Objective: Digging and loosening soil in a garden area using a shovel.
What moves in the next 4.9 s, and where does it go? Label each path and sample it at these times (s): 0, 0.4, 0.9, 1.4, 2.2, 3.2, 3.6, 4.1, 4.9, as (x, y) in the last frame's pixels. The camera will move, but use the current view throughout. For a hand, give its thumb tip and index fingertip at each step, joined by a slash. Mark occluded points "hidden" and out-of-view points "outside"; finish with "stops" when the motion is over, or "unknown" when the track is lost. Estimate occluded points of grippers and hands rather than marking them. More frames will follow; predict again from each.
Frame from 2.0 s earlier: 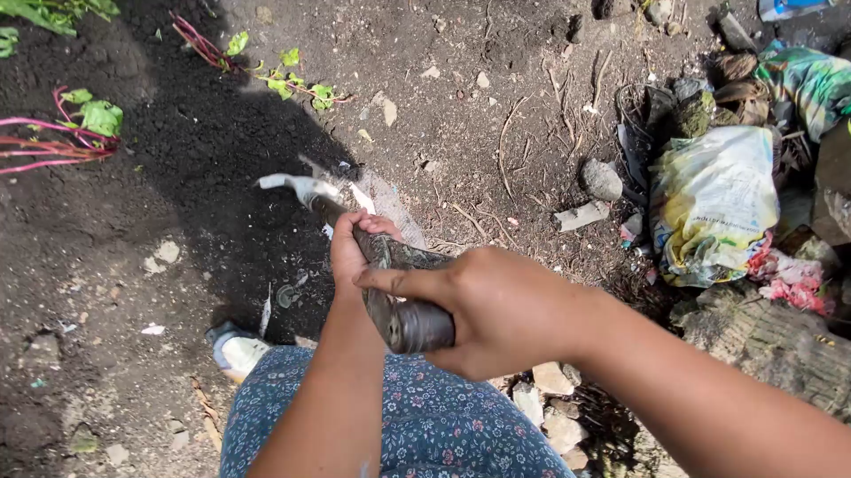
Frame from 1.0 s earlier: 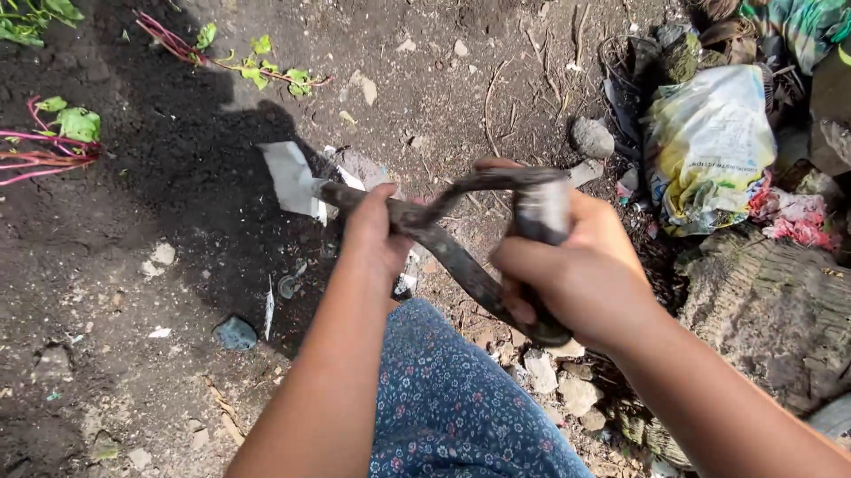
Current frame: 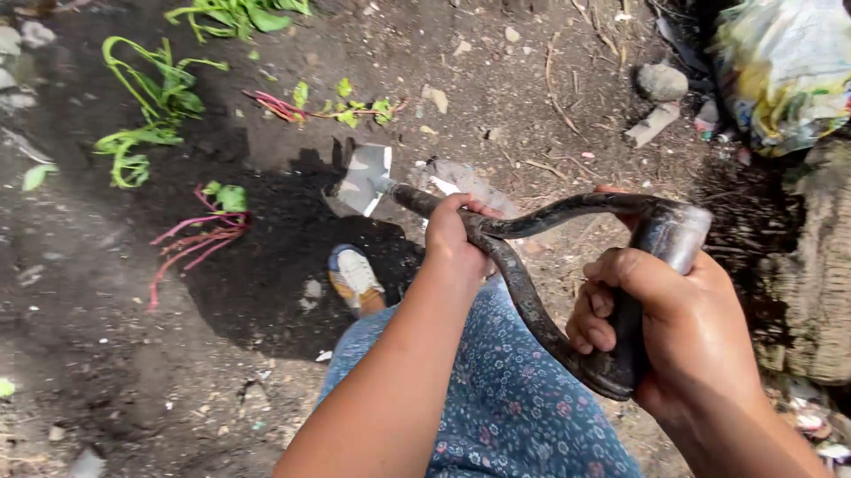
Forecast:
metal shovel with D-handle: (472, 224) (384, 210) (410, 245) (522, 290) (466, 241) (462, 246) (532, 264) (421, 266) (534, 268)
left hand: (467, 194)/(468, 205) (382, 172)/(383, 180) (416, 207)/(414, 214) (515, 263)/(513, 267) (455, 217)/(453, 222) (448, 218)/(447, 226) (518, 235)/(515, 239) (418, 243)/(413, 248) (503, 229)/(516, 243)
right hand: (603, 262)/(601, 237) (473, 270)/(480, 273) (501, 306)/(515, 251) (674, 353)/(639, 319) (540, 279)/(538, 261) (562, 286)/(563, 302) (725, 309)/(706, 299) (468, 305)/(470, 321) (748, 331)/(689, 283)

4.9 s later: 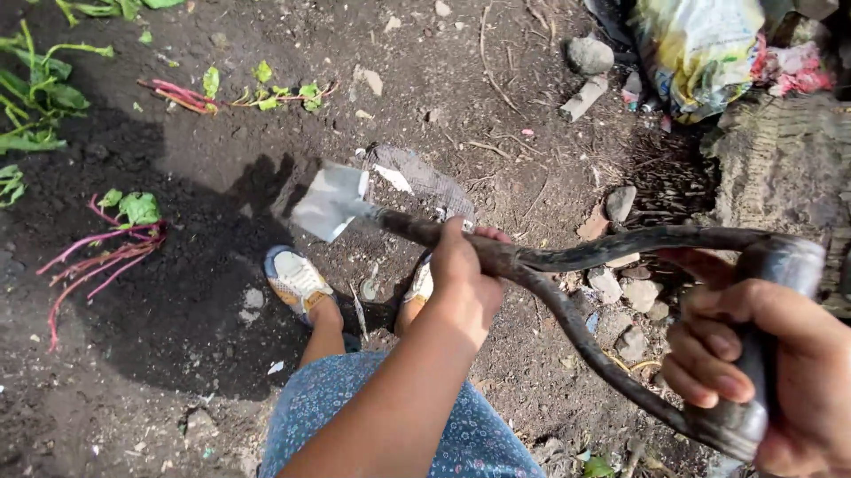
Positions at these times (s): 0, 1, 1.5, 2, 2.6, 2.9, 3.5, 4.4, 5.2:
metal shovel with D-handle: (495, 256) (453, 244) (407, 252) (515, 256) (412, 282) (487, 265) (559, 167) (613, 184) (554, 152)
left hand: (457, 216)/(472, 229) (328, 238)/(359, 261) (315, 225)/(351, 252) (477, 215)/(491, 224) (407, 249)/(412, 257) (460, 227)/(470, 236) (489, 159)/(490, 166) (588, 168)/(590, 177) (540, 137)/(547, 148)
right hand: (716, 304)/(653, 259) (593, 285)/(610, 308) (485, 268)/(489, 277) (729, 305)/(680, 262) (500, 321)/(499, 332) (641, 325)/(641, 336) (712, 165)/(692, 169) (793, 204)/(760, 174) (703, 155)/(731, 166)

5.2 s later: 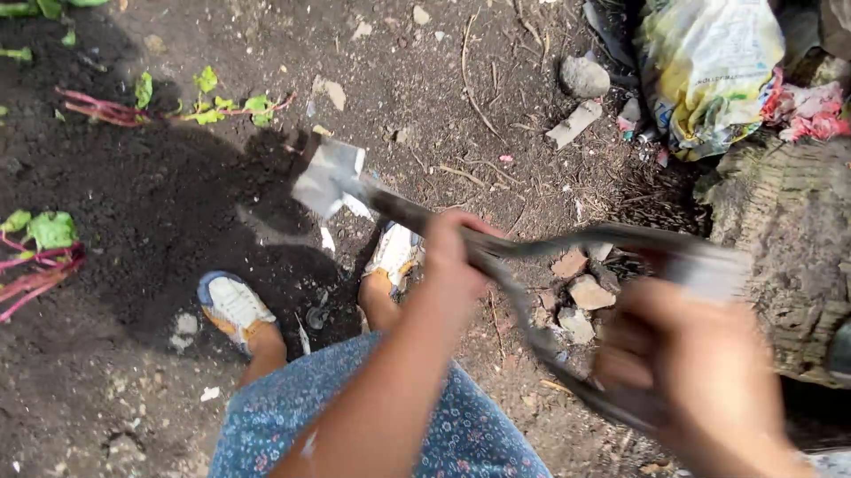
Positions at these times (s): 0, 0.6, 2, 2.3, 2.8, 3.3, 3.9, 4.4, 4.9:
metal shovel with D-handle: (472, 244) (441, 228) (403, 242) (374, 272) (456, 237) (619, 217) (441, 177) (536, 187) (409, 111)
left hand: (471, 212)/(478, 226) (436, 199)/(441, 209) (413, 217)/(411, 222) (378, 241)/(376, 246) (433, 202)/(434, 203) (573, 176)/(561, 196) (438, 163)/(433, 173) (515, 157)/(519, 169) (396, 101)/(400, 103)
right hand: (627, 295)/(658, 314) (577, 266)/(587, 283) (493, 285)/(492, 297) (436, 319)/(442, 307) (625, 265)/(592, 258) outside/(820, 230) (534, 185)/(535, 203) (744, 250)/(726, 233) (473, 49)/(463, 82)

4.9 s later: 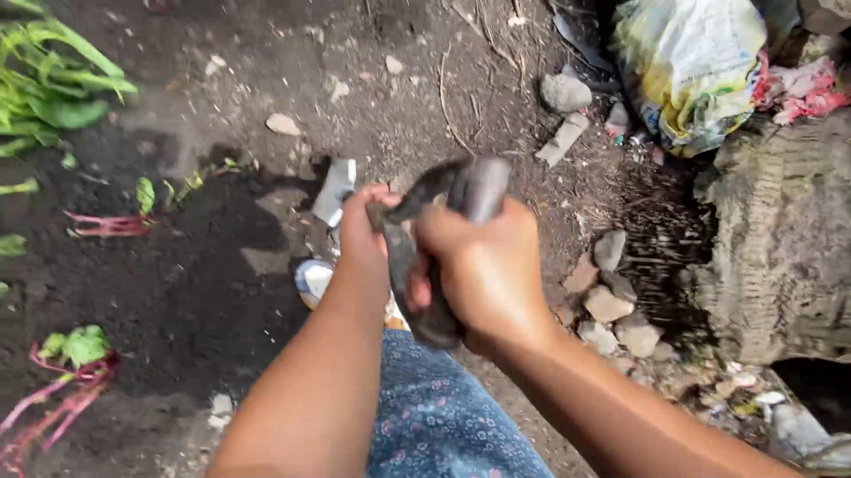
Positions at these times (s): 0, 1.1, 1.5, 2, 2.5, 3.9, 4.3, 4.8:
metal shovel with D-handle: (388, 223) (373, 288) (532, 265) (376, 264) (506, 270) (498, 197) (585, 158) (454, 227)
left hand: (377, 190)/(381, 190) (343, 236)/(375, 253) (507, 216)/(522, 233) (336, 233)/(405, 252) (311, 246)/(379, 262) (371, 204)/(440, 185) (396, 164)/(478, 138) (377, 208)/(427, 228)
right hand: (433, 209)/(430, 232) (419, 387)/(417, 300) (752, 335)/(712, 261) (419, 380)/(398, 283) (699, 271)/(720, 284) (543, 247)/(505, 154) outside (535, 210)/(537, 220)

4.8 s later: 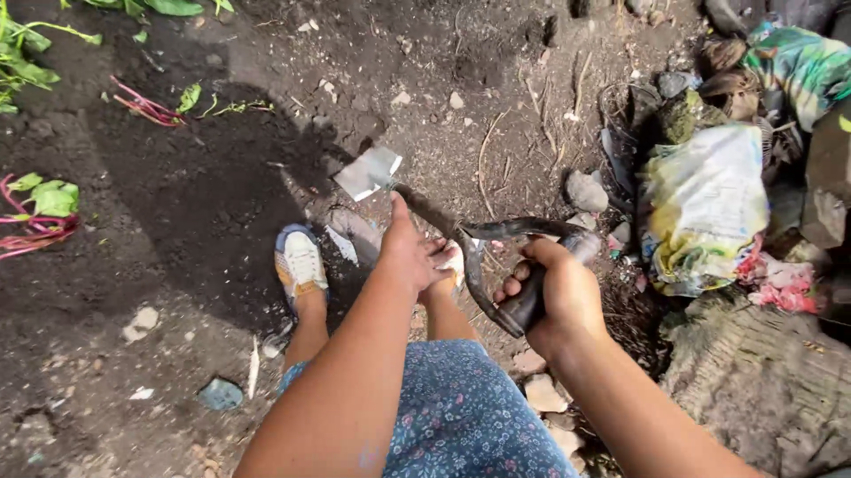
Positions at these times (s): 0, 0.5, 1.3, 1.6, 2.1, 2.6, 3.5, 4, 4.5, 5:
metal shovel with D-handle: (455, 231) (487, 217) (455, 260) (478, 227) (424, 230) (429, 229) (450, 191) (470, 185) (472, 187) (495, 185)
left hand: (391, 197)/(423, 238) (477, 177)/(475, 191) (454, 242)/(458, 244) (464, 193)/(458, 199) (425, 205)/(424, 212) (426, 202)/(423, 208) (441, 170)/(434, 176) (464, 178)/(461, 182) (454, 174)/(449, 175) (470, 176)/(467, 180)
right hand: (527, 246)/(525, 255) (632, 264)/(606, 245) (553, 304)/(551, 313) (602, 277)/(584, 261) (497, 238)/(498, 258) (516, 267)/(513, 276) (553, 224)/(567, 252) (548, 196)/(551, 214) (552, 181)/(555, 201) (592, 278)/(586, 214)

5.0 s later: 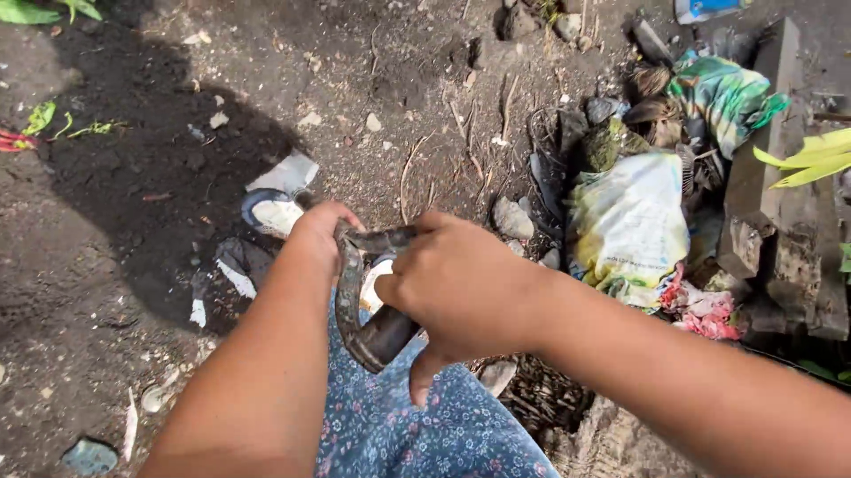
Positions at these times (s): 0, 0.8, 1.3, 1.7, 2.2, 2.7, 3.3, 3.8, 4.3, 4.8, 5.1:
metal shovel with D-handle: (348, 239) (359, 268) (379, 289) (406, 259) (423, 248) (408, 187) (422, 184) (379, 187) (394, 217) (435, 288) (438, 275)
left hand: (354, 215)/(349, 221) (372, 244)/(369, 249) (372, 257)/(371, 260) (392, 215)/(388, 218) (422, 221)/(422, 229) (401, 170)/(403, 175) (406, 175)/(404, 177) (378, 182)/(373, 184) (391, 195)/(390, 198) (427, 263)/(426, 266) (424, 240)/(419, 247)
right hand: (392, 387)/(401, 298) (436, 384)/(424, 354) (465, 409)/(459, 383) (546, 322)/(537, 301) (546, 256)/(535, 240) (529, 136)/(517, 136) (553, 133)/(528, 131) (462, 144)/(446, 146) (481, 211)/(477, 220) (516, 320)/(523, 334) (528, 301)/(520, 301)

